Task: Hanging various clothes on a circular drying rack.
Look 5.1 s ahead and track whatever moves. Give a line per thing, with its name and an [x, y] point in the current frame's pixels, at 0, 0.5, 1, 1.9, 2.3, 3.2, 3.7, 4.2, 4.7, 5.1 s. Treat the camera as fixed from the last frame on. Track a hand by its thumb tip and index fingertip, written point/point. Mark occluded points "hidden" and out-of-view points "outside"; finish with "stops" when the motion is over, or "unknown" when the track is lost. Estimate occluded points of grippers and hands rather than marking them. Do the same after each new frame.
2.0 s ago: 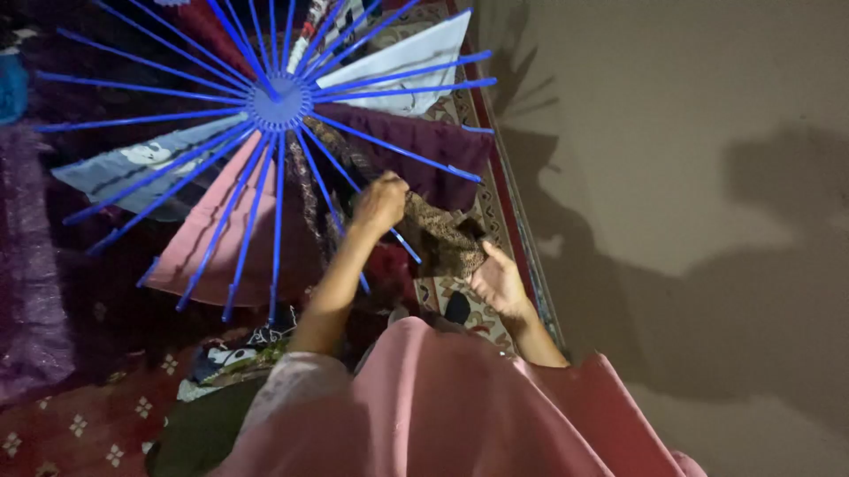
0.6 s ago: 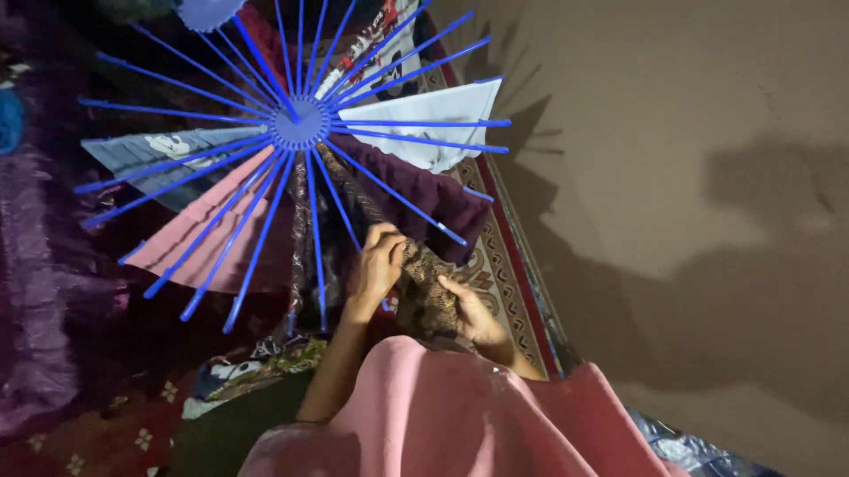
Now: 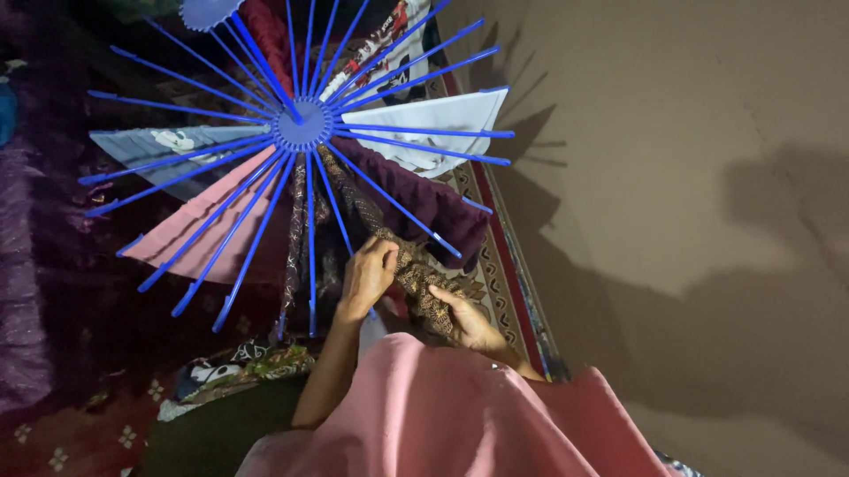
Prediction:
brown batik patterned cloth: [409, 265] [393, 244] [385, 237] [371, 221] [373, 218] [373, 222] [365, 225] [374, 225] [370, 221] [391, 244]
blue circular drying rack: [302, 125] [302, 125] [294, 130] [290, 132] [296, 134] [297, 130] [291, 136] [300, 139] [292, 141] [295, 153]
left hand: [396, 252]/[395, 247] [359, 203]/[357, 208] [364, 210]/[363, 206] [423, 267]/[424, 260] [419, 262]/[420, 256] [418, 274]/[422, 269] [396, 253]/[394, 247] [412, 262]/[410, 255] [405, 259]/[404, 255] [377, 232]/[367, 216]
right hand: [433, 288]/[419, 293] [436, 288]/[438, 285] [437, 286]/[425, 273] [439, 281]/[432, 270] [436, 287]/[430, 278] [435, 293]/[431, 273] [434, 309]/[417, 275] [431, 297]/[422, 272] [431, 293]/[422, 273] [437, 300]/[421, 273]

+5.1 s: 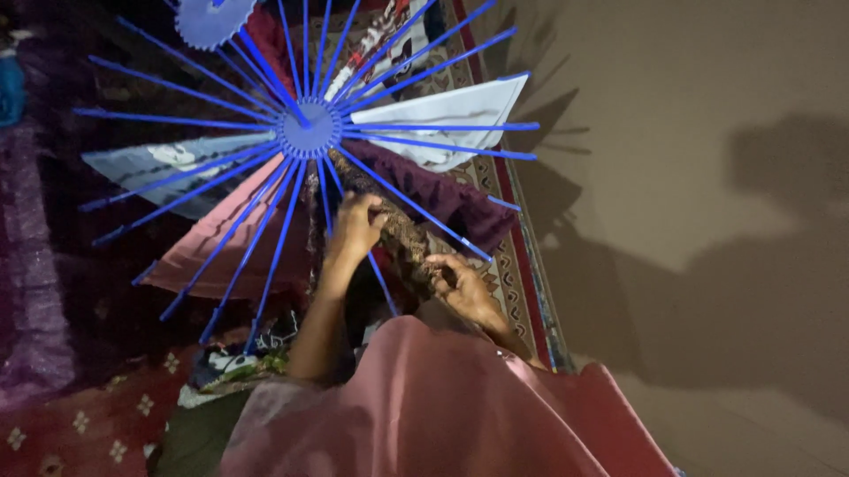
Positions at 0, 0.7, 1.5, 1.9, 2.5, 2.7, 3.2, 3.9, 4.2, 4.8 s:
brown batik patterned cloth: [398, 228] [396, 222] [388, 208] [390, 204] [387, 214] [379, 212] [374, 211] [381, 209] [397, 221] [394, 221]
blue circular drying rack: [309, 127] [304, 119] [308, 109] [311, 105] [307, 114] [301, 107] [299, 104] [307, 99] stops
left hand: [385, 215]/[376, 198] [355, 175]/[354, 161] [410, 245]/[398, 219] [421, 250]/[418, 237] [420, 265]/[419, 255] [415, 269]/[412, 246] [404, 274]/[407, 252] [417, 257]/[414, 251] [398, 223]/[392, 207] [384, 206]/[373, 188]
right hand: [440, 288]/[426, 260] [437, 277]/[431, 257] [433, 275]/[428, 248] [431, 273]/[426, 247] [431, 279]/[432, 255] [423, 279]/[424, 258] [424, 274]/[426, 255] [427, 275]/[425, 252] [430, 276]/[430, 257] [426, 286]/[422, 262]

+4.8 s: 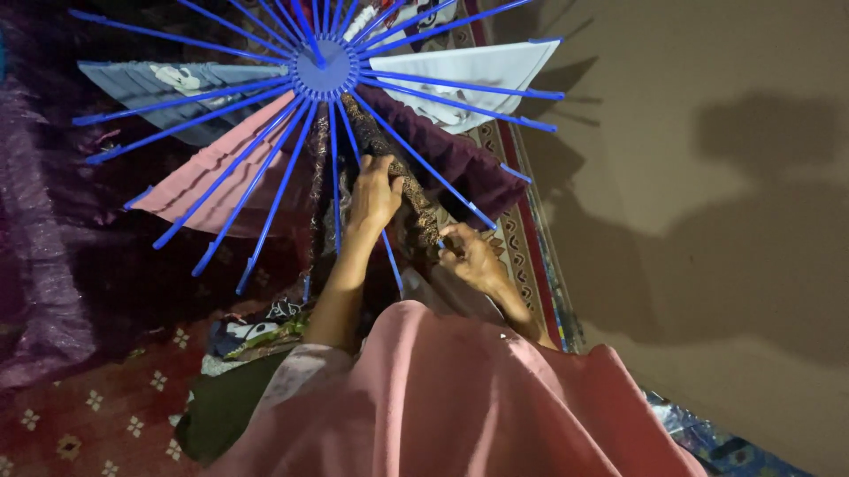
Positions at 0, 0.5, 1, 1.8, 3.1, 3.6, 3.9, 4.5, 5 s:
brown batik patterned cloth: [413, 192] [412, 198] [406, 196] [405, 191] stops
left hand: [402, 177]/[391, 158] [408, 195]/[405, 193] [394, 169]/[390, 167] [393, 170]/[384, 153] [426, 237]/[428, 232] [430, 244]/[433, 233] [433, 238]/[438, 231] [435, 242]/[437, 234] [429, 243]/[431, 234]

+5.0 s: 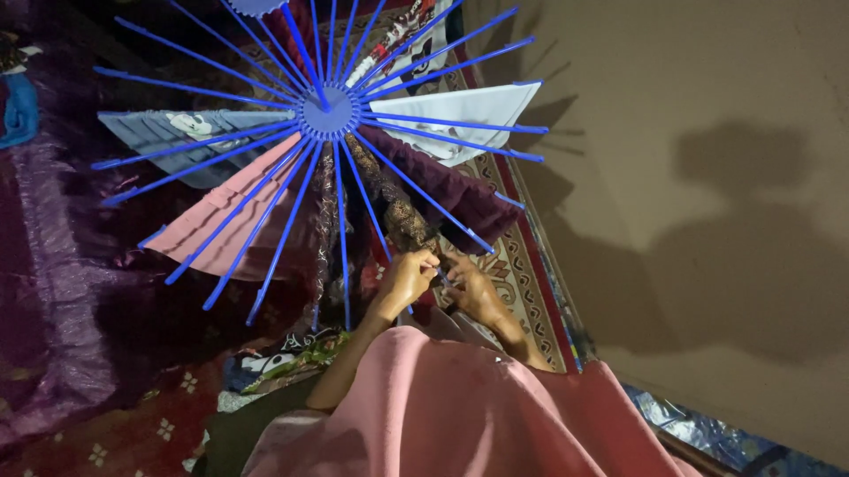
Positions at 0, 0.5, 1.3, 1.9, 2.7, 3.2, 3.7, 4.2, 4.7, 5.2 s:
blue circular drying rack: [328, 110] [330, 106] [337, 105] [329, 108] [321, 99] [325, 98] [336, 100] stops
left hand: [435, 269]/[437, 259] [430, 270]/[431, 265] [431, 266]/[434, 263] [431, 274]/[434, 267] [417, 229]/[411, 218] [400, 204]/[388, 181] [391, 180]/[378, 154] [395, 189]/[369, 158] [387, 211]/[387, 197] [318, 256]/[312, 240]
right hand: [447, 279]/[445, 256] [452, 263]/[437, 268] [442, 285]/[443, 279] [439, 292]/[441, 278] [436, 281]/[442, 271] [440, 280]/[445, 272] [438, 298]/[440, 288] [439, 290]/[438, 280] [447, 271]/[444, 272] [432, 291]/[440, 277]

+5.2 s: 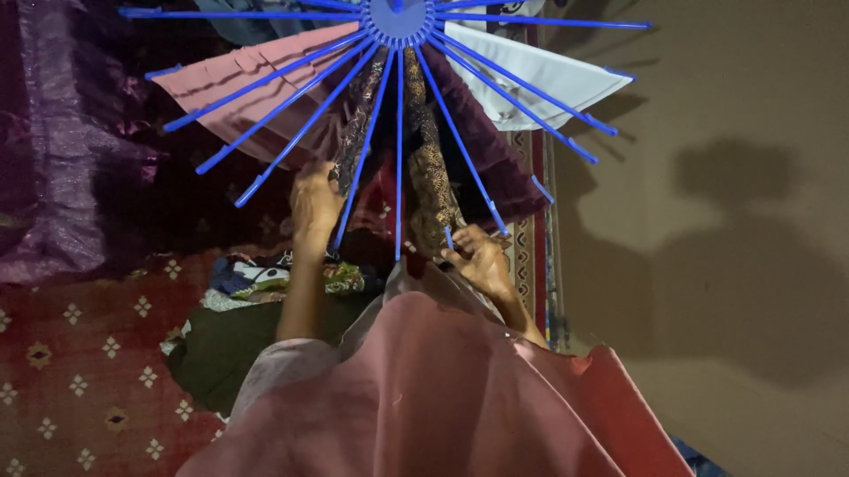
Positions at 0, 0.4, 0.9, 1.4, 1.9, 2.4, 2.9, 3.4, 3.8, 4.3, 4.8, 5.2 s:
brown batik patterned cloth: [428, 172] [430, 170] [437, 182] [429, 180] [445, 177] [422, 164] [409, 163] [417, 169] [429, 157] [446, 174] [422, 164] [422, 164]
blue circular drying rack: [398, 13] [389, 19] [431, 11] [447, 5] [469, 11] [426, 15] [404, 20] [404, 10] [405, 12] [398, 41] [362, 58] [331, 87]
left hand: [334, 187]/[331, 168] [413, 144]/[404, 115] [429, 131]/[401, 100] [428, 117]/[406, 94] [448, 208]/[420, 177] [429, 217]/[415, 171] [424, 221]/[411, 191] [427, 133]/[397, 98] [439, 177]/[415, 156] [368, 176]/[367, 162] [360, 222]/[350, 206] [361, 228]/[352, 210]
right hand: [442, 252]/[454, 239] [445, 256]/[453, 242] [445, 263]/[450, 252] [439, 266]/[443, 251] [439, 264]/[448, 251] [461, 235]/[470, 209] [459, 242]/[459, 226] [467, 238]/[453, 242] [446, 257]/[447, 239] [453, 253]/[460, 232] [456, 262]/[463, 239] [454, 261]/[463, 225]

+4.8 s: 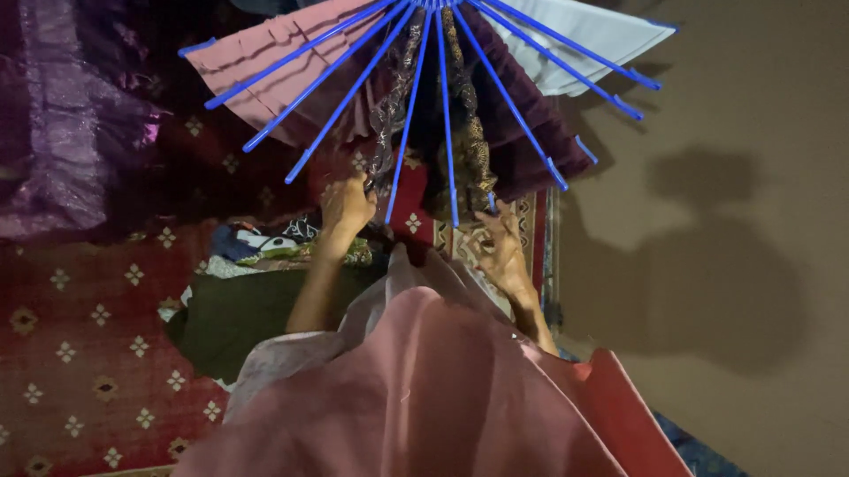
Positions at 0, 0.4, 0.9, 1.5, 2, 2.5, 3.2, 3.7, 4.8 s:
blue circular drying rack: [435, 3] [404, 28] [354, 102] [376, 105] stops
dark green garment with white print: [245, 315] [245, 315] [245, 315] [245, 315] [240, 264] [246, 264] [235, 278] [245, 257] [303, 268]
left hand: [372, 194]/[364, 177] [373, 200]/[365, 181] [370, 220]/[340, 189] [320, 249]/[311, 237] [313, 246]/[308, 235] [311, 250]/[303, 233] [305, 258]/[299, 257] [278, 187]/[277, 188] [435, 296]/[437, 282]
right hand: [466, 243]/[475, 220] [465, 241]/[479, 206] [446, 267]/[450, 239] [435, 281]/[435, 259] [446, 284]/[463, 303] [478, 308]/[433, 268] [433, 288]/[428, 267] [421, 276]/[419, 248] [454, 230]/[446, 230]

